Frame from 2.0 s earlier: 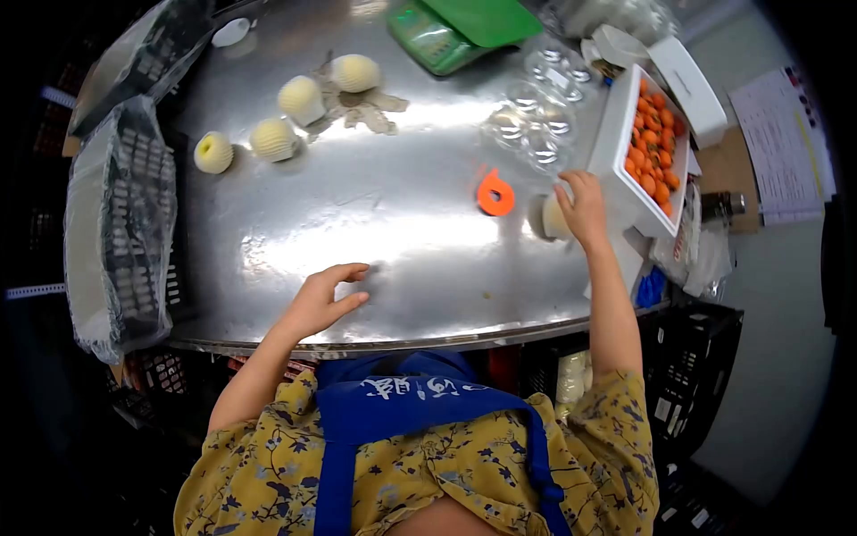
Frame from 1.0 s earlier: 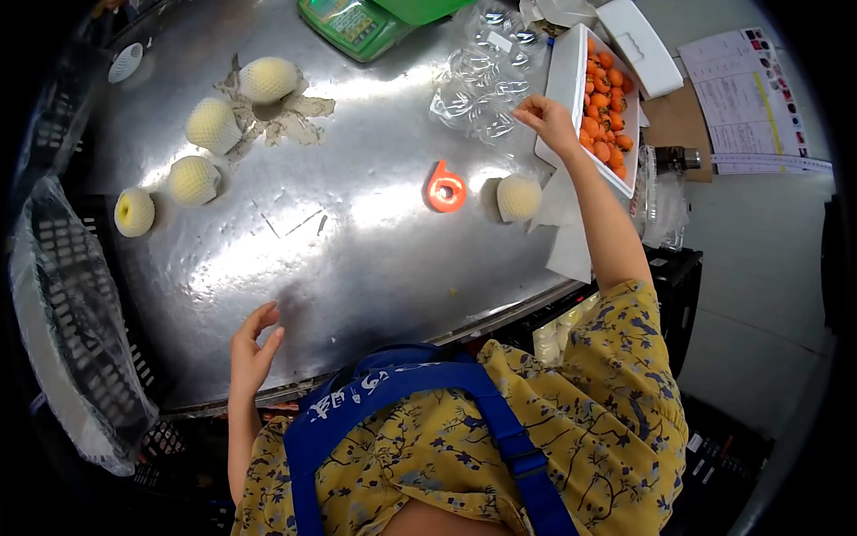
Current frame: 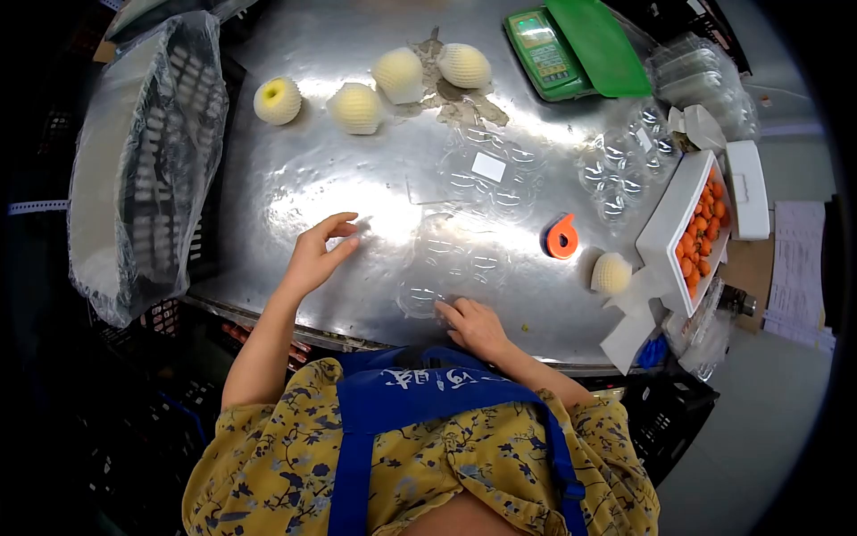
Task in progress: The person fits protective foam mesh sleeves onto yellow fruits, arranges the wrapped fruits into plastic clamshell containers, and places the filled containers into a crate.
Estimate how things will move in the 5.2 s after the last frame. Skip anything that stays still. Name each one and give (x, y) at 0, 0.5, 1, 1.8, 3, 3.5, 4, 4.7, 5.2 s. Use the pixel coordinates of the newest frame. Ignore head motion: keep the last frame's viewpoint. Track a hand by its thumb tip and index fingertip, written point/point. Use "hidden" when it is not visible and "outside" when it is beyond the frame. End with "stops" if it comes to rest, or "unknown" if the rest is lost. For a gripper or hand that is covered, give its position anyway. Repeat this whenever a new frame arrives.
yellow apple: (463, 66) (463, 66) (465, 58) (452, 228) (493, 262) (498, 261) (484, 266) (469, 267) (492, 278)
white foam mesh sleeve: (463, 66) (463, 66) (465, 58) (465, 227) (457, 240) (450, 236) (463, 263) (467, 304) (450, 268)
left hand: (355, 242)/(354, 217) (401, 231)/(403, 203) (416, 188)/(424, 169) (478, 250)/(453, 204) (512, 313)/(510, 250) (493, 274)/(497, 243) (492, 278)/(505, 252) (453, 245)/(492, 252) (457, 242)/(495, 252)
right hand: (452, 329)/(442, 306) (470, 106)/(480, 63) (462, 81)/(485, 39) (511, 250)/(504, 238) (494, 307)/(536, 256) (512, 317)/(534, 250) (505, 307)/(526, 253) (567, 254)/(573, 237) (514, 332)/(519, 256)

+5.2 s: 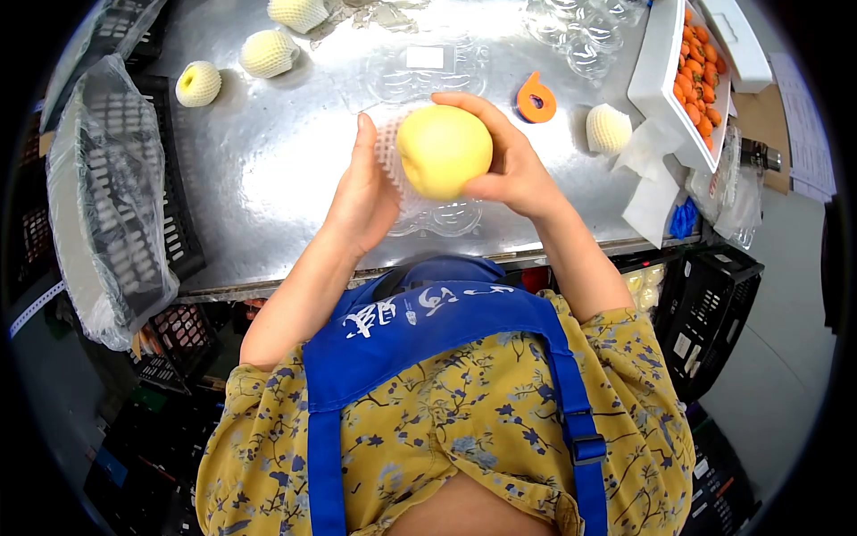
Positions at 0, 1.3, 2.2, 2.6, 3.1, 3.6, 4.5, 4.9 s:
yellow apple: (443, 151) (390, 167) (436, 154) (430, 163) (410, 176) (401, 174) (412, 215) (404, 223)
white foam mesh sleeve: (395, 158) hidden (405, 122) (397, 136) (448, 201) (419, 192) (404, 220) (398, 228)
left hand: (360, 113)/(425, 116) (319, 163)/(391, 133) (366, 104)/(423, 101) (422, 157)/(436, 133) (359, 172)/(416, 149) (416, 183)/(391, 139) (402, 217)/(406, 206) (400, 203)/(399, 192)
right hand: (457, 191)/(439, 101) (408, 219)/(442, 158) (471, 120)/(432, 123) (465, 115)/(444, 127) (438, 143)/(396, 151) (445, 163)/(457, 148) (428, 263)/(443, 191) (437, 275)/(449, 202)

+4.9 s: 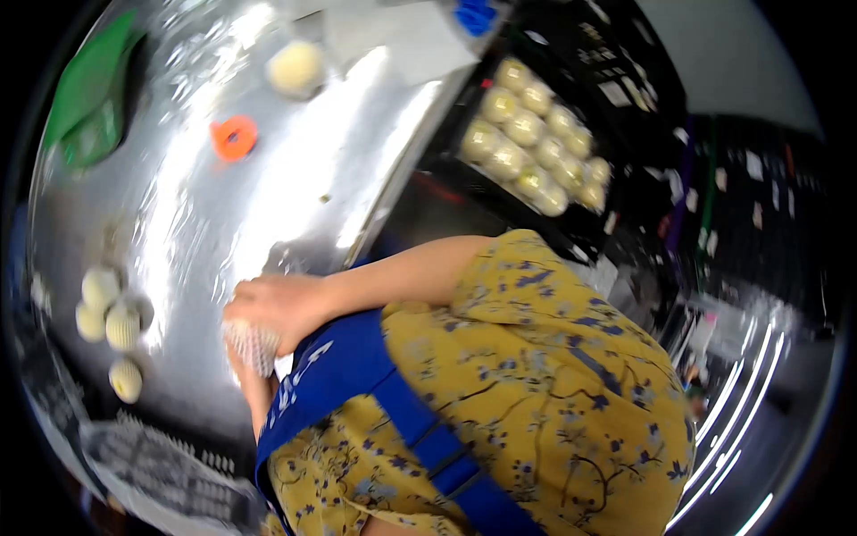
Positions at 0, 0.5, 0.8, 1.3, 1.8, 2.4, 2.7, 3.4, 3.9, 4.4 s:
yellow apple: (250, 338) (233, 283) (207, 307) (212, 301) (210, 291) (214, 288) (214, 288) (214, 288) hidden hidden
white foam mesh sleeve: (252, 344) (234, 282) (208, 309) (212, 304) (211, 294) (214, 288) (214, 288) (214, 288) hidden hidden
yellow apple: (295, 68) (295, 68) (295, 68) (295, 68) (295, 68) (295, 68) (295, 68) (262, 105) (175, 301) (193, 328)
white foam mesh sleeve: (295, 68) (295, 68) (295, 68) (295, 68) (295, 68) (295, 68) (295, 68) (262, 105) (172, 298) (195, 283)
left hand: (236, 330)/(239, 315) (220, 351)/(212, 342) (233, 336)/(213, 330) (224, 325)/(208, 318) (225, 324)/(203, 316) (218, 333)/(202, 326) (212, 335)/(197, 329) (190, 346)/(168, 340) (188, 316)/(159, 297) (171, 373)/(174, 301)
right hand: (288, 352)/(233, 312) (245, 313)/(208, 272) (224, 302)/(184, 312) (226, 302)/(186, 302) (229, 304)/(180, 288) (173, 190)/(162, 182) (188, 105)/(191, 98) (264, 130)/(251, 84) (187, 317)/(156, 268) (169, 254)/(170, 269)

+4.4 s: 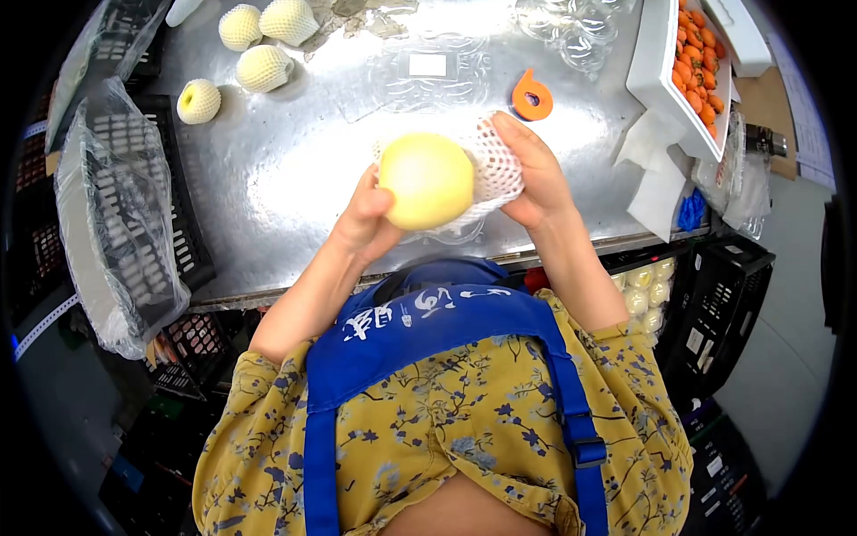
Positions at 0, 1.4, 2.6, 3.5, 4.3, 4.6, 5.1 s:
yellow apple: (426, 181) (429, 161) (404, 153) (409, 169) (428, 165) (443, 159) (406, 180)
white foam mesh sleeve: (487, 167) (405, 208) (393, 208) (417, 224) (382, 157) (387, 169) (395, 225)
left hand: (391, 190)/(430, 142) (352, 136)/(421, 127) (365, 162)/(409, 135) (353, 143)/(421, 135) (350, 134)/(404, 123) (353, 136)/(406, 126) (368, 160)/(405, 150)
right hand: (490, 120)/(474, 127) (431, 212)/(453, 117) (430, 199)/(447, 124) (415, 214)/(428, 124) (471, 160)/(441, 132) (487, 127)/(424, 147) (456, 150)/(446, 164)

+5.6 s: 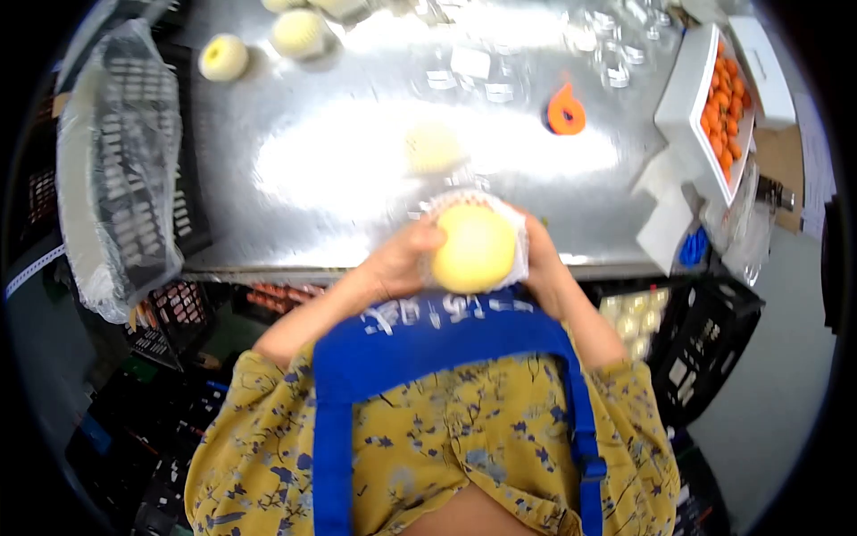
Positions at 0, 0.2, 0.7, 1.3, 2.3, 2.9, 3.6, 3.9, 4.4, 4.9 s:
yellow apple: (433, 146) (433, 146) (433, 146) (443, 145) (535, 215) (485, 255) (537, 238) (530, 228) (522, 235) (496, 227)
white foam mesh sleeve: (433, 146) (433, 146) (433, 146) (443, 145) (533, 216) (537, 252) (476, 211) (476, 213) (480, 220) (472, 263)
yellow apple: (473, 247) (460, 221) (487, 196) (492, 150) (498, 157) stops
white foam mesh sleeve: (493, 228) (489, 191) (487, 201) (492, 152) (498, 157) stops
left hand: (448, 234)/(490, 216) (460, 233)/(454, 176) (447, 194)/(438, 164) (437, 170)/(440, 116) (524, 247)/(506, 154) (485, 276)/(516, 224) (473, 185)/(492, 180) (487, 203)/(502, 187) (515, 281)/(519, 204) (464, 195)/(494, 189)
right hand: (498, 206)/(470, 204) (506, 197)/(521, 197) (478, 230)/(495, 165) (476, 167)/(513, 125) (510, 247)/(574, 199) (536, 211)/(521, 203) (528, 286)/(549, 197) (556, 257)/(532, 191) (564, 213)/(514, 196) (519, 260)/(533, 209)

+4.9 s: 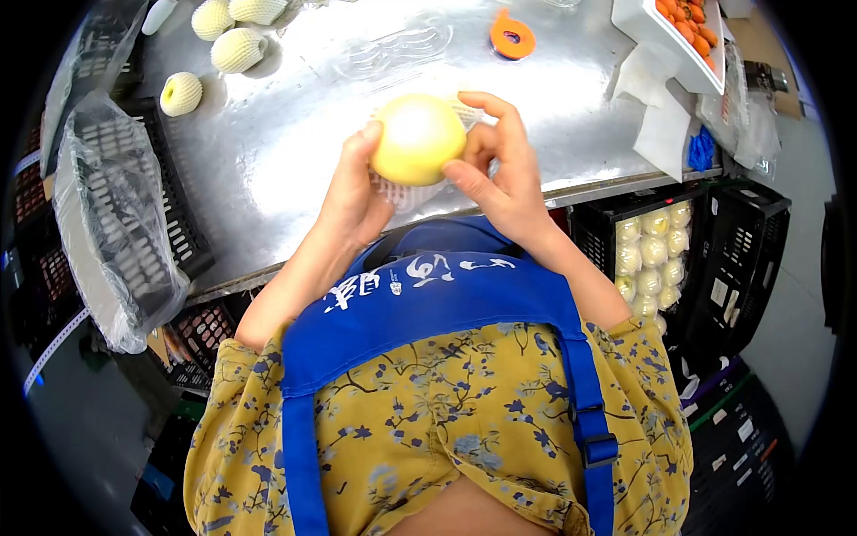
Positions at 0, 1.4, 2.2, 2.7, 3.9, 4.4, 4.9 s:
yellow apple: (418, 138) (409, 150) (415, 149) (361, 128) (245, 67) (254, 59) (255, 71)
white foam mesh sleeve: (408, 185) (418, 211) (375, 154) (355, 125) (290, 74) (299, 59) (307, 46)
left hand: (369, 115)/(419, 109) (383, 123)/(435, 126) (379, 125)/(410, 122) (342, 123)/(372, 104) (199, 92)/(247, 45) (205, 82)/(261, 34) (199, 93)/(267, 28)
right hand: (452, 164)/(461, 112) (417, 189)/(415, 140) (412, 179)/(423, 105) (390, 106)/(388, 84) (292, 27)/outside (305, 14)/outside outside

